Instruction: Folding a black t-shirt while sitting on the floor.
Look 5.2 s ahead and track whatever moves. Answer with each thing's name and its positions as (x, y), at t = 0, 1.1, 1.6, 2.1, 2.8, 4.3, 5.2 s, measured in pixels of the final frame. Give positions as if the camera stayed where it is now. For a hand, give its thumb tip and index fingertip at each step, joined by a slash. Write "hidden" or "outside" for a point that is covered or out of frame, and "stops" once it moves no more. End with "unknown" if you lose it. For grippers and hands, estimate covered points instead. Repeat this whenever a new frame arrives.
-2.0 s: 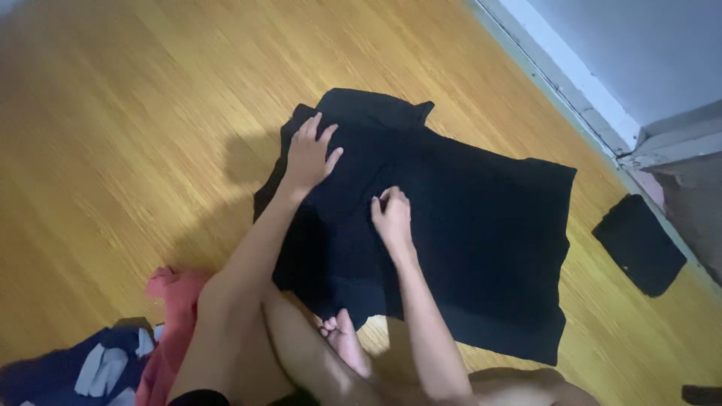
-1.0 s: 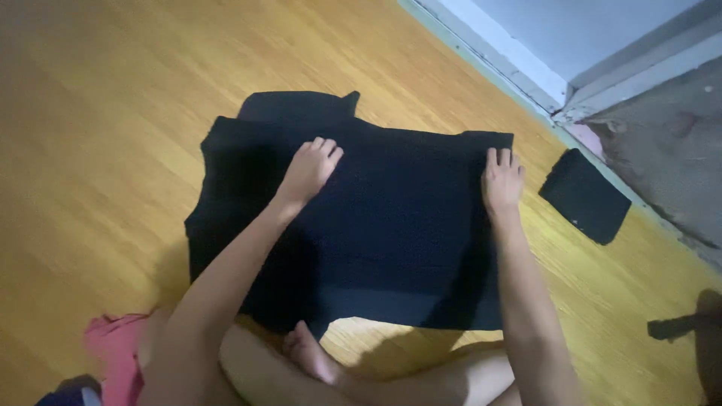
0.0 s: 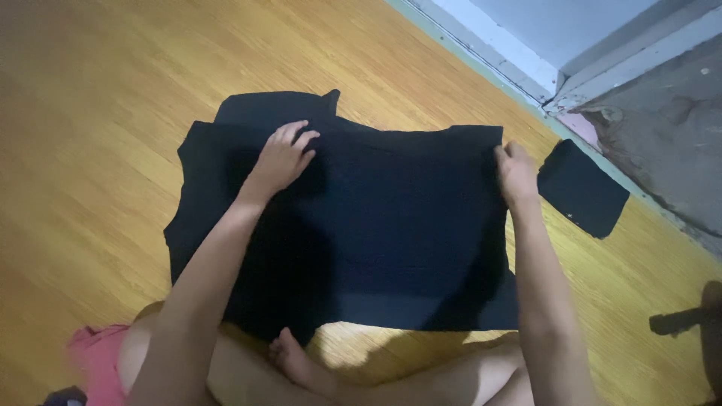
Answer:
black t-shirt with white neck label: (341, 205) (338, 202) (341, 203) (344, 203) (340, 209) (366, 211) (351, 216)
left hand: (313, 153)/(315, 132) (306, 139)/(301, 127) (314, 133)/(306, 130) (329, 146)/(326, 136) (336, 153)/(325, 139) (207, 202)/(188, 198) (226, 241)/(223, 214)
right hand: (499, 162)/(495, 151) (486, 153)/(495, 158) (499, 157)/(517, 152) (412, 167)/(410, 140) (487, 141)/(495, 136) (407, 202)/(410, 191) (285, 218)/(291, 198)

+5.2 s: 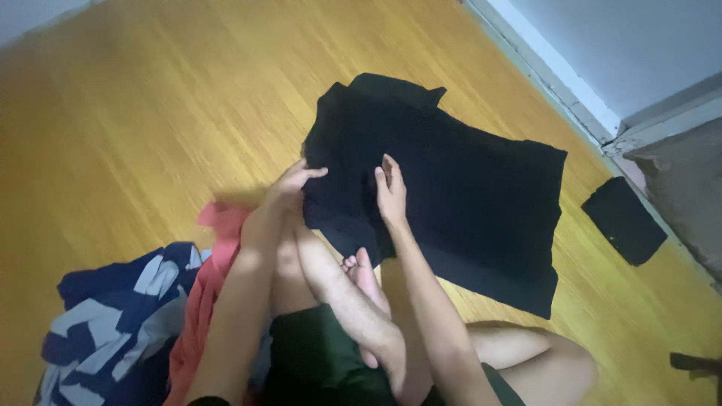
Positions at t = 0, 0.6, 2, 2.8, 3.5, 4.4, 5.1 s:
black t-shirt with white neck label: (426, 186) (430, 186) (424, 184) (437, 173) (454, 181) (459, 183) (467, 185)
left hand: (325, 173)/(324, 156) (333, 154)/(323, 132) (311, 185)/(303, 167) (343, 199)/(347, 180) (406, 225)/(411, 206) (428, 241)/(428, 219) (394, 193)/(395, 183)
right hand: (375, 170)/(382, 158) (407, 142)/(420, 130) (333, 91)/(320, 87) (379, 96)/(364, 89) (457, 118)/(442, 107) (475, 132)/(453, 124) (450, 205)/(456, 186)

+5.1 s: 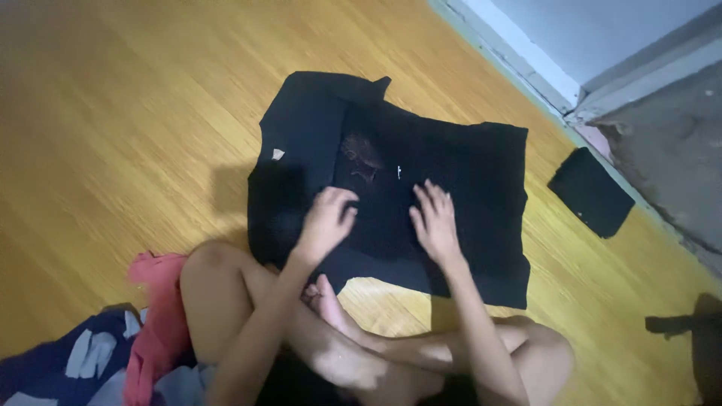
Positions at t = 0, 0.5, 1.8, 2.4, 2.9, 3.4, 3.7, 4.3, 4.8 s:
black t-shirt with white neck label: (429, 186) (428, 193) (422, 189) (386, 188) (380, 188) (378, 191) (392, 186) (396, 186) (384, 179)
left hand: (354, 210)/(352, 199) (340, 214)/(330, 191) (376, 246)/(380, 238) (252, 205)/(251, 210) (256, 217)/(241, 203) (256, 188)/(250, 188) (288, 113)/(291, 129) (287, 111)/(269, 88) (254, 94)/(236, 87)
right hand: (415, 209)/(419, 187) (397, 240)/(404, 216) (401, 125)/(422, 99) (300, 62)/(303, 72) (294, 132)/(294, 106) (318, 172)/(319, 169) (372, 202)/(371, 197) (375, 205)/(377, 198) (344, 199)/(339, 187)

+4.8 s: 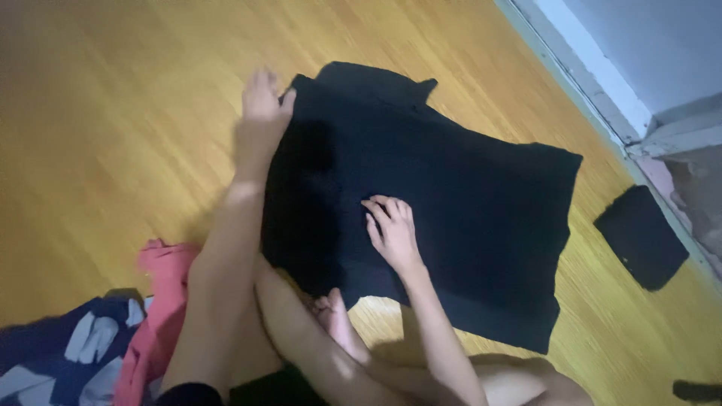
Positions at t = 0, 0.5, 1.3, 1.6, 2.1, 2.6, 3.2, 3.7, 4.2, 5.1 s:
black t-shirt with white neck label: (415, 197) (424, 214) (434, 205) (437, 206) (435, 206) (436, 203) (445, 212) stops
left hand: (292, 91)/(276, 82) (285, 216)/(269, 216) (344, 247)/(349, 221) (339, 252)/(341, 215) (311, 220)/(301, 208) (303, 250)/(307, 226) (320, 245)/(321, 229) (321, 238)/(328, 230) (317, 235)/(325, 232) (327, 157)/(328, 155)
right hand: (372, 217)/(368, 203) (332, 107)/(294, 94) (373, 105)/(363, 99) (387, 111)/(369, 95) (369, 107)/(379, 108) (338, 215)/(347, 207) (356, 248)/(354, 236) (342, 258)/(345, 240) (355, 252)/(355, 246) (397, 158)/(396, 154)

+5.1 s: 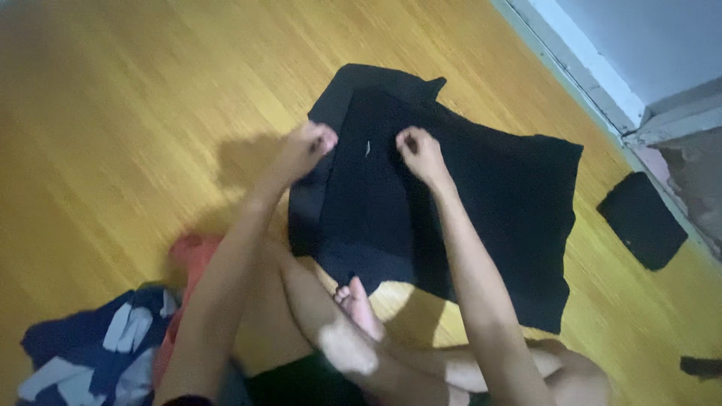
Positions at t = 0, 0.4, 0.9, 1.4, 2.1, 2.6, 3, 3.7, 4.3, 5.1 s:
left hand: (333, 143)/(334, 142) (366, 99)/(366, 93) (367, 97)/(361, 93) (365, 99)/(360, 97) (374, 142)/(370, 110) (377, 162)/(373, 129) (360, 241)/(351, 223) (351, 249)/(350, 228) (369, 246)/(356, 229) (362, 238)/(358, 220)
right hand: (400, 144)/(400, 140) (373, 98)/(379, 107) (390, 102)/(393, 103) (390, 103)/(394, 104) (385, 139)/(387, 114) (398, 197)/(408, 173) (392, 112)/(401, 106) (389, 110)/(409, 106) (396, 103)/(407, 104) (378, 148)/(387, 154)

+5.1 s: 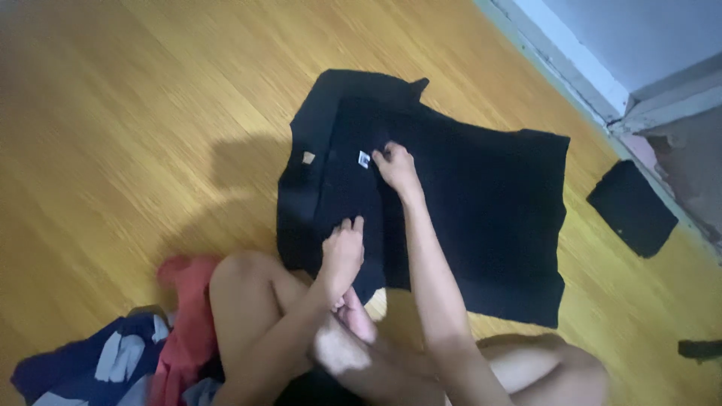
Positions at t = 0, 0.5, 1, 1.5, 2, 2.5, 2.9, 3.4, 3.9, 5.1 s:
left hand: (363, 243)/(358, 225) (369, 183)/(361, 147) (368, 185)/(359, 149) (369, 193)/(365, 161) (340, 249)/(340, 236) (340, 241)/(338, 234) (338, 240)/(338, 231) (325, 236)/(337, 235) (325, 231)/(330, 231) (371, 140)/(373, 130)
right hand: (374, 150)/(383, 155) (361, 136)/(379, 105) (361, 132)/(380, 101) (365, 128)/(384, 97) (350, 255)/(353, 242) (356, 249)/(359, 236) (359, 247)/(358, 235) (362, 252)/(359, 241) (356, 260)/(352, 237) (360, 261)/(358, 249)

